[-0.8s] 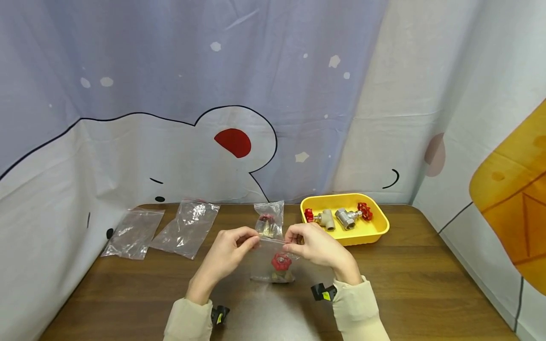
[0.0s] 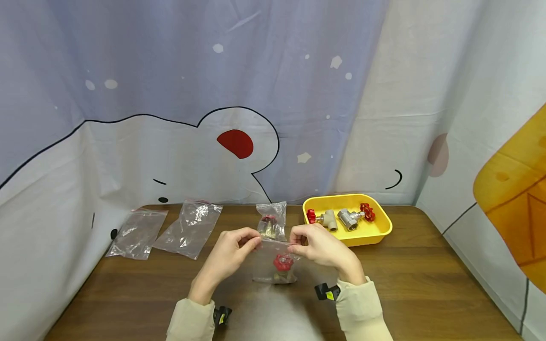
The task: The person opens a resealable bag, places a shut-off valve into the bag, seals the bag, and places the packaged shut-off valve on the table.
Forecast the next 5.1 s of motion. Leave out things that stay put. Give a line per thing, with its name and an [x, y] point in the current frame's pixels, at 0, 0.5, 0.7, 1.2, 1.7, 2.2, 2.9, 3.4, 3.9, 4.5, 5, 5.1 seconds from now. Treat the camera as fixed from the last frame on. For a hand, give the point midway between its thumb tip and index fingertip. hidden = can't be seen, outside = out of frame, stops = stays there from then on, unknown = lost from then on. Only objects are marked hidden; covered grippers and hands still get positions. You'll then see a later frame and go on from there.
right hand: [290, 248] [292, 248] [293, 250] [296, 249] [298, 251] [299, 250] [303, 250] [304, 252] [304, 250] [297, 248] [291, 246] [291, 245]

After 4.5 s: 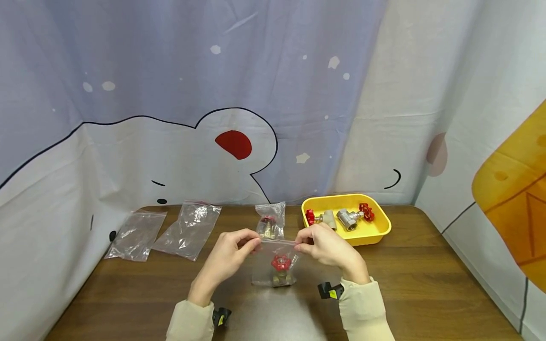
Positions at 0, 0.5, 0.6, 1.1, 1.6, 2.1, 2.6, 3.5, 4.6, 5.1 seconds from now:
clear zip bag containing brass valve: [276, 264] [276, 265] [276, 264] [276, 265] [276, 265] [276, 265] [276, 263] [275, 261] [269, 263] [258, 251]
left hand: [261, 240] [262, 241] [262, 241] [262, 241] [261, 241] [260, 240] [263, 237] [265, 256] [259, 256] [250, 242]
right hand: [296, 249] [290, 246] [290, 246] [290, 247] [296, 252] [300, 251] [299, 247] [292, 249] [271, 262] [261, 241]

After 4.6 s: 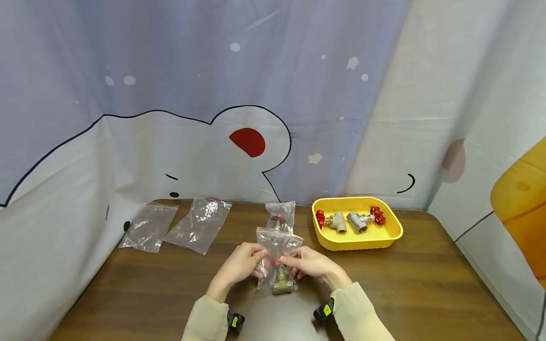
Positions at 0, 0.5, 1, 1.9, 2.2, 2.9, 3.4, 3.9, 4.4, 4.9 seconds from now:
clear zip bag containing brass valve: [278, 261] [268, 248] [250, 227] [248, 219] stops
left hand: [268, 254] [260, 239] [244, 219] [242, 212] [242, 213] [233, 209] [206, 202] [192, 218] [191, 219] unknown
right hand: [280, 260] [271, 239] [256, 219] [252, 214] [253, 213] [251, 212] [251, 212] [241, 226] [241, 235] unknown

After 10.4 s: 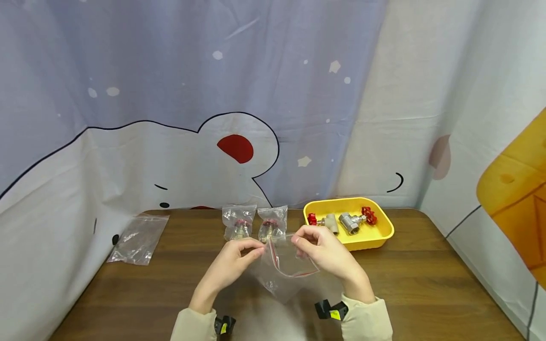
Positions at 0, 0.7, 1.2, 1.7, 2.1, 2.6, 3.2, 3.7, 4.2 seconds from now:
large clear zip bag with red seal: [283, 268] [277, 263] stops
silver valve with red handwheel: [357, 221] [357, 221] [357, 221] [356, 222] [355, 221] [354, 222] [353, 224] [352, 217] [352, 199]
right hand: [292, 241] [317, 214] [356, 202] [361, 202] [355, 207] unknown

